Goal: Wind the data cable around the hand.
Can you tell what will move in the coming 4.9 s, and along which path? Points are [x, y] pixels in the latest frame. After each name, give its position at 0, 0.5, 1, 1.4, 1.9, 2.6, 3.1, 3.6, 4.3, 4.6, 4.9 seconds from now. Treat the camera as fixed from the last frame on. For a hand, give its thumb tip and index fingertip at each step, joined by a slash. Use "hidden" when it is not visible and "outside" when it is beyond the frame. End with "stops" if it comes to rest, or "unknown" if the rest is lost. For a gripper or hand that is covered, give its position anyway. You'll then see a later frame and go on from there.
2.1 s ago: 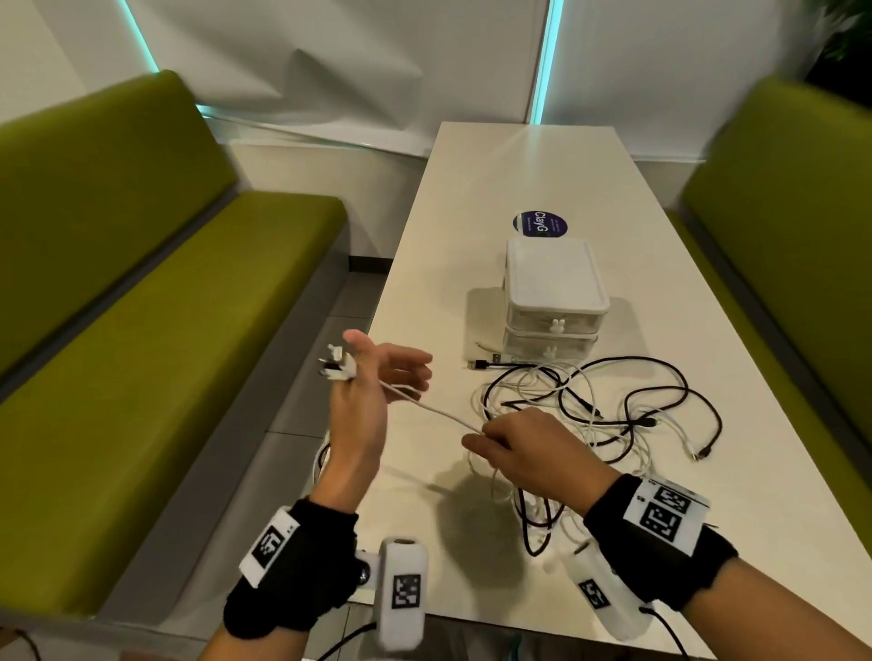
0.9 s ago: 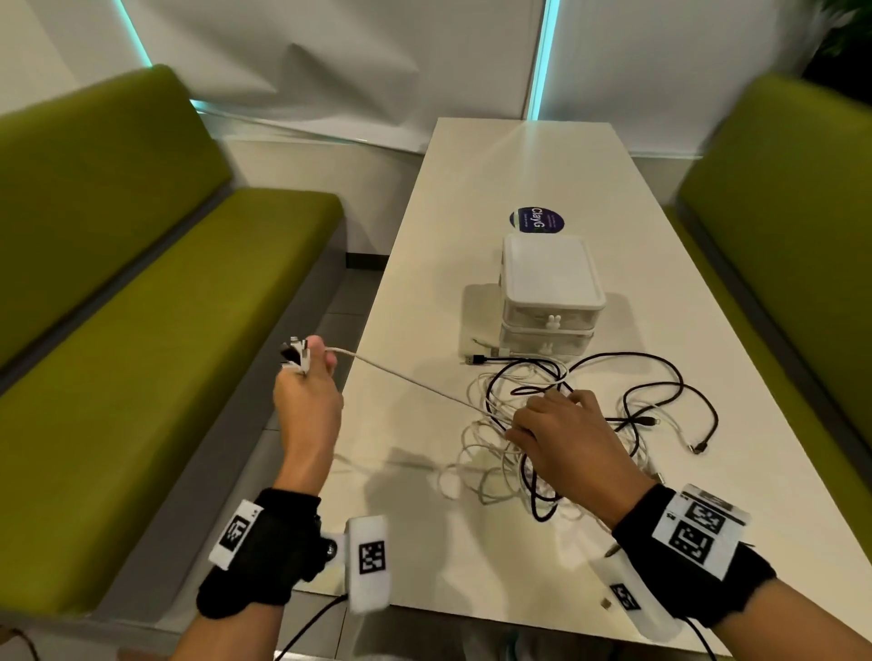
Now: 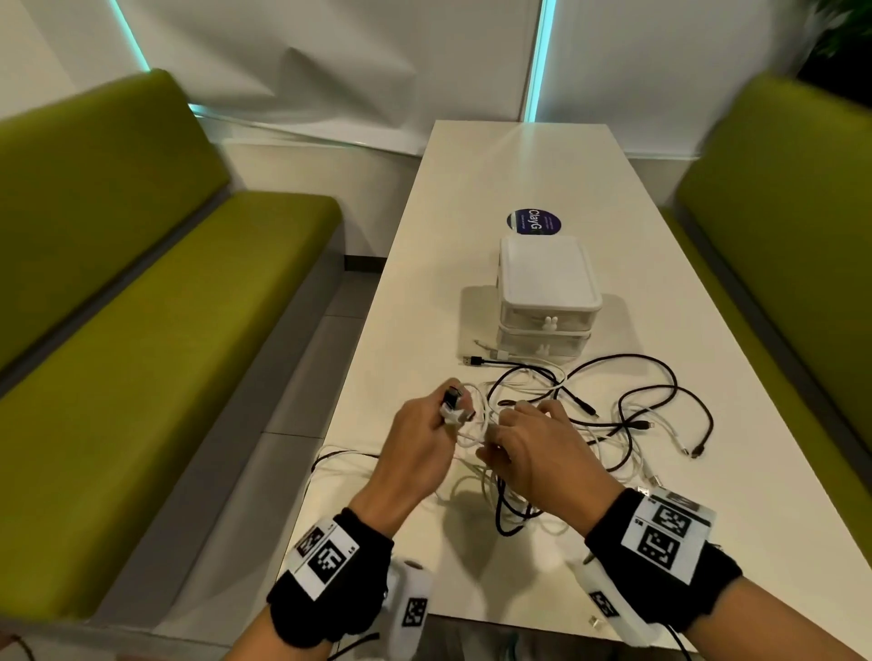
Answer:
bunch of mostly white data cables with USB plugs: [454, 408] [343, 355] [475, 420] [448, 403] [337, 359] [478, 440] [354, 368] [434, 420] [392, 390] [407, 398] [398, 395]
tangle of white and black cables: [559, 429] [548, 429] [564, 428] [557, 429] [546, 434] [564, 429] [542, 435] [552, 434] stops
left hand: [453, 407]/[468, 424] [328, 354]/[347, 356] [460, 425]/[489, 396] [457, 388]/[452, 417] [358, 334]/[375, 367] [467, 444]/[503, 417] [372, 353]/[388, 354] [418, 424]/[461, 387] [376, 396]/[414, 390] [392, 403]/[430, 397] [384, 404]/[421, 391]
right hand: [484, 458]/[502, 467] [506, 423]/[510, 437] [494, 434]/[500, 444] [495, 424]/[493, 423] [508, 425]/[525, 445] [494, 441]/[499, 452] [508, 436]/[511, 447] [489, 409]/[508, 436] [481, 427]/[481, 435] [485, 434]/[464, 434] [500, 460]/[474, 423]

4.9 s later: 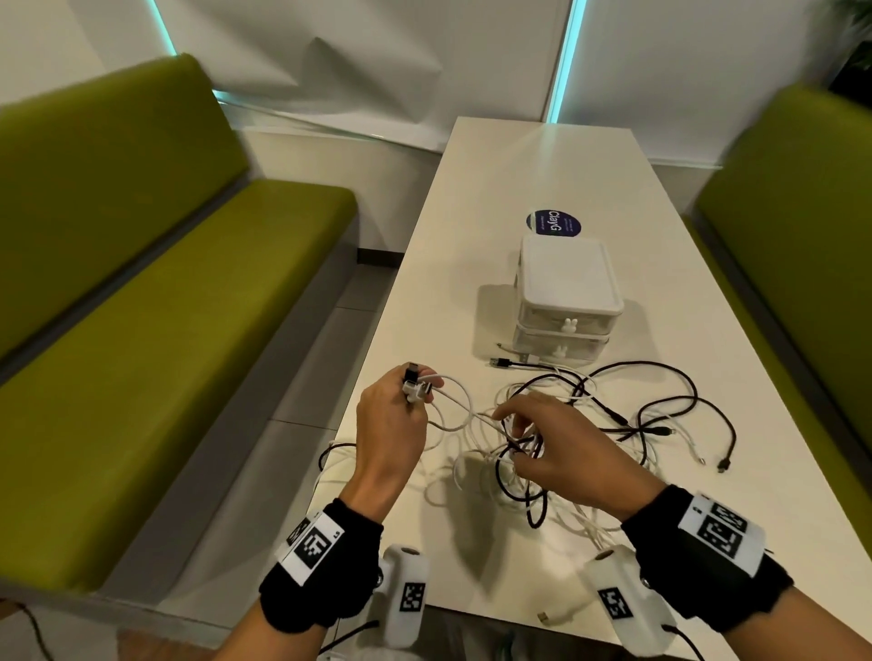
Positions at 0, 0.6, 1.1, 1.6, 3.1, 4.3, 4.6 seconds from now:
bunch of mostly white data cables with USB plugs: [417, 388] [415, 391] [412, 390] [447, 408] [243, 359] [341, 396] [298, 371]
tangle of white and black cables: [572, 439] [571, 437] [572, 439] [571, 439] [550, 426] [555, 425] [559, 427]
left hand: [403, 396]/[440, 386] [422, 393]/[452, 395] [410, 394]/[444, 388] [436, 416]/[470, 403] [233, 365]/[248, 353] [319, 403]/[318, 405] [282, 382]/[271, 371]
right hand: [516, 458]/[492, 420] [502, 452]/[509, 446] [522, 459]/[520, 431] [505, 475]/[501, 434] [454, 433]/[454, 409] [413, 444]/[403, 432] [427, 428]/[414, 417]

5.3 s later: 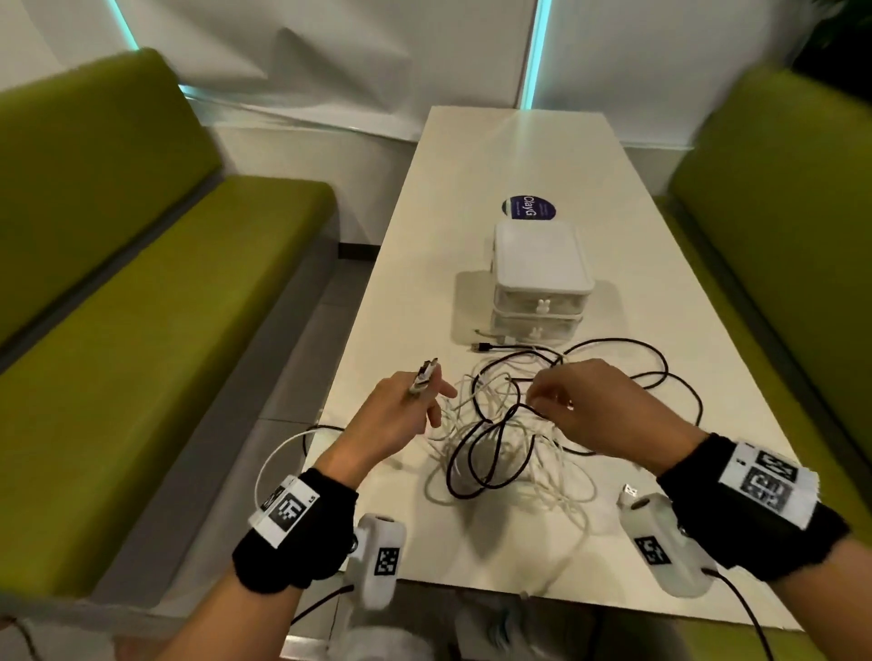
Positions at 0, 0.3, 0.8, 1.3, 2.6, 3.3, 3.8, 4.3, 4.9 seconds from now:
bunch of mostly white data cables with USB plugs: [424, 379] [473, 396] [455, 391] [429, 383] [452, 397] [421, 383] [388, 382] [360, 366] [448, 407]
tangle of white and black cables: [531, 423] [544, 411] stops
black USB data cable: [490, 409] [506, 373] stops
left hand: [442, 361]/[458, 399] [493, 386]/[490, 436] [475, 368]/[490, 422] [468, 370]/[484, 382] [462, 411]/[467, 432] [449, 372]/[467, 396] [422, 358]/[451, 368] [377, 342]/[449, 384] [447, 407]/[461, 409]
right hand: [533, 400]/[524, 408] [560, 556]/[538, 529] [518, 484]/[526, 487] [474, 409]/[471, 414] [446, 404]/[432, 392] [458, 373]/[452, 372] [435, 412]/[435, 432] [435, 425]/[454, 462] [455, 405]/[483, 432]

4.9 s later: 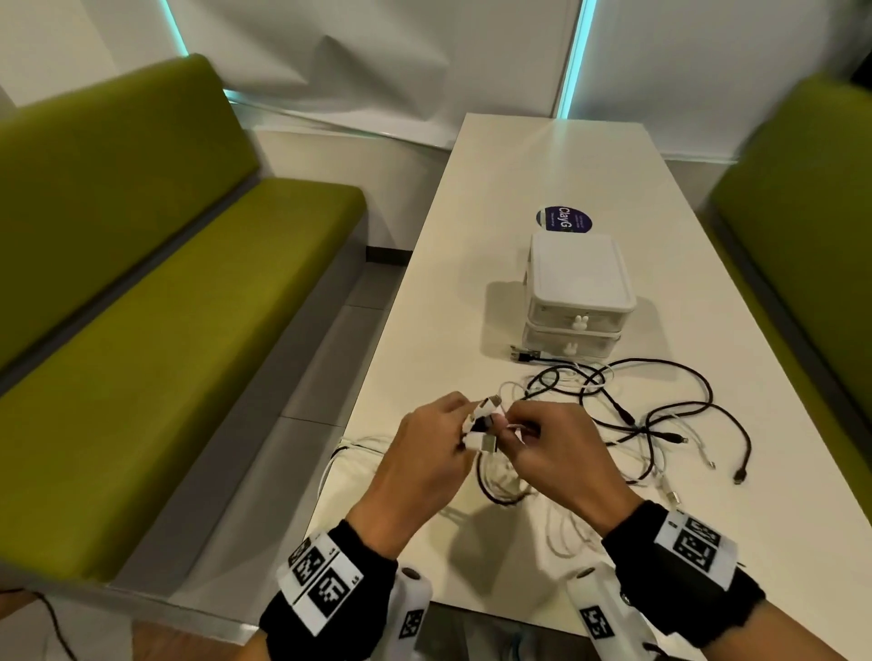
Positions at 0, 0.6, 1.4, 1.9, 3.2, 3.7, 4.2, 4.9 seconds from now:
bunch of mostly white data cables with USB plugs: [482, 424] [389, 360] [452, 383] [422, 374] [488, 435] [474, 408] [484, 424] [502, 434]
tangle of white and black cables: [593, 429] [597, 432] [620, 433] [606, 432] [606, 429] stops
left hand: [480, 424]/[496, 427] [391, 352]/[411, 366] [458, 374]/[476, 398] [425, 356]/[444, 333] [463, 439]/[483, 439] [450, 419]/[498, 372] [462, 430]/[484, 429] [472, 434]/[505, 420]
right hand: [490, 422]/[518, 453] [510, 410]/[524, 448] [496, 465]/[537, 486] [504, 443]/[519, 481] [513, 451]/[546, 480] [517, 437]/[516, 459] [513, 442]/[524, 469] [511, 436]/[527, 465]

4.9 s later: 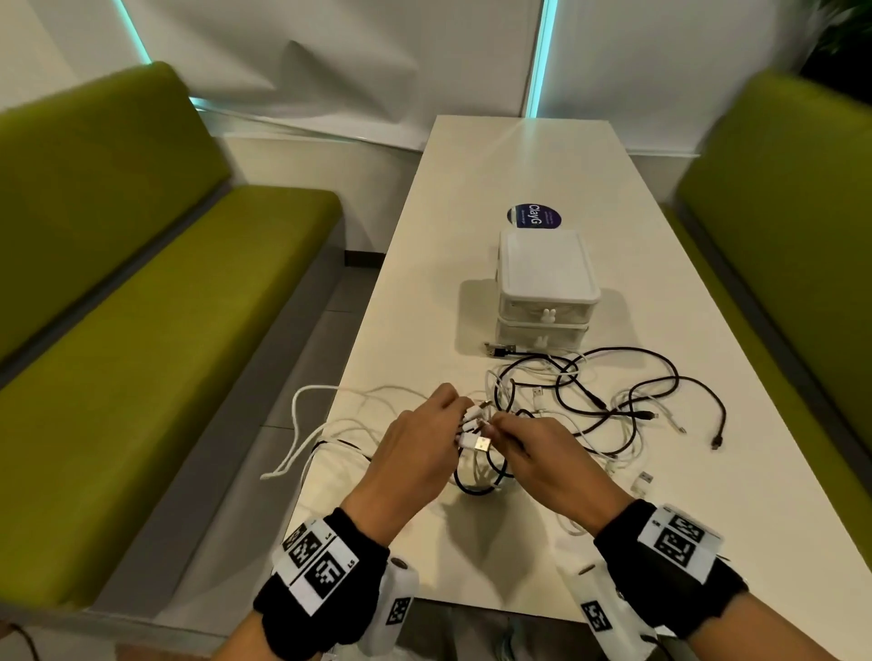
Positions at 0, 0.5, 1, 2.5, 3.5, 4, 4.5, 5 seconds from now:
bunch of mostly white data cables with USB plugs: [474, 428] [354, 351] [219, 342] [414, 339] [433, 335] [428, 335] [396, 337] [374, 359]
tangle of white and black cables: [565, 416] [555, 419] [529, 410] [520, 439] [529, 447] [527, 465] [543, 436] [564, 429]
black USB data cable: [511, 390] [511, 390] [511, 390] [501, 398] [475, 396] [469, 412] [461, 382] [435, 381]
left hand: [445, 430]/[476, 414] [339, 357]/[362, 358] [205, 359]/[217, 355] [431, 329]/[457, 360] [460, 320]/[476, 318] [478, 349]/[476, 347] [413, 326]/[420, 363] [399, 336]/[423, 385]
right hand: [482, 430]/[497, 456] [462, 415]/[491, 442] [432, 399]/[430, 387] [505, 363]/[501, 372] [490, 343]/[467, 326] [507, 375]/[472, 333] [532, 480]/[499, 452] [444, 431]/[423, 391]

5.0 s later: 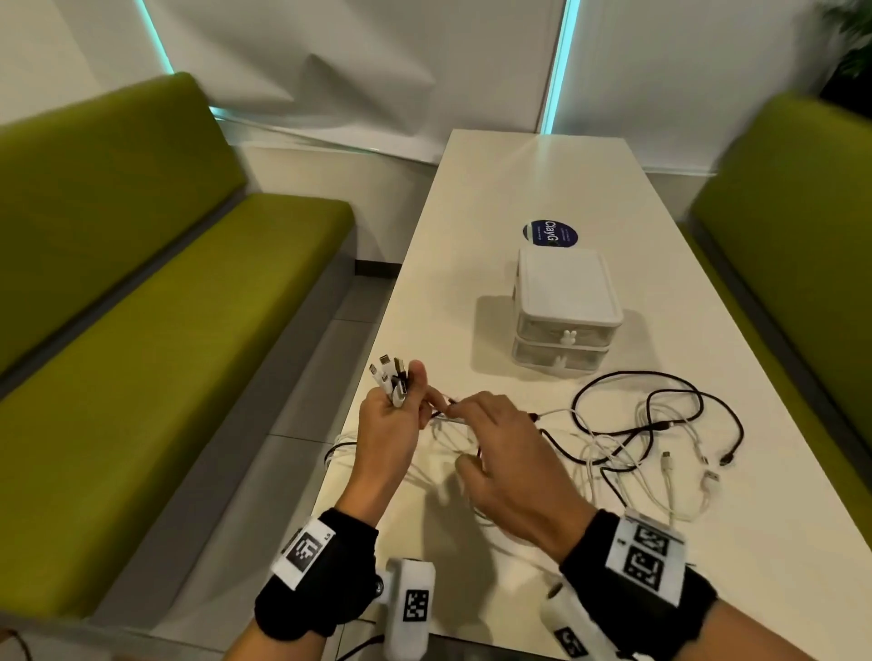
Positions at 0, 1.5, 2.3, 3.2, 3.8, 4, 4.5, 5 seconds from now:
bunch of mostly white data cables with USB plugs: [392, 380] [371, 366] [457, 407] [405, 379] [440, 405] [397, 383] [467, 431] [390, 378]
tangle of white and black cables: [593, 463] [587, 468] [565, 473] [546, 501] [551, 503] [549, 502] [550, 503] [540, 504]
black USB data cable: [456, 406] [436, 434] [490, 423] [463, 420] [485, 424] [466, 416] [489, 452] [463, 394]
left hand: [420, 358]/[442, 408] [393, 333]/[416, 382] [463, 406]/[474, 412] [386, 388]/[416, 347] [420, 417]/[450, 415] [378, 398]/[409, 393] [437, 441]/[468, 429] [372, 388]/[396, 366]
right hand: [464, 459]/[442, 415] [433, 440]/[455, 451] [490, 406]/[477, 410] [487, 435]/[506, 444] [489, 439]/[509, 449] [496, 442]/[515, 453] [480, 436]/[501, 446] [500, 433]/[512, 438]

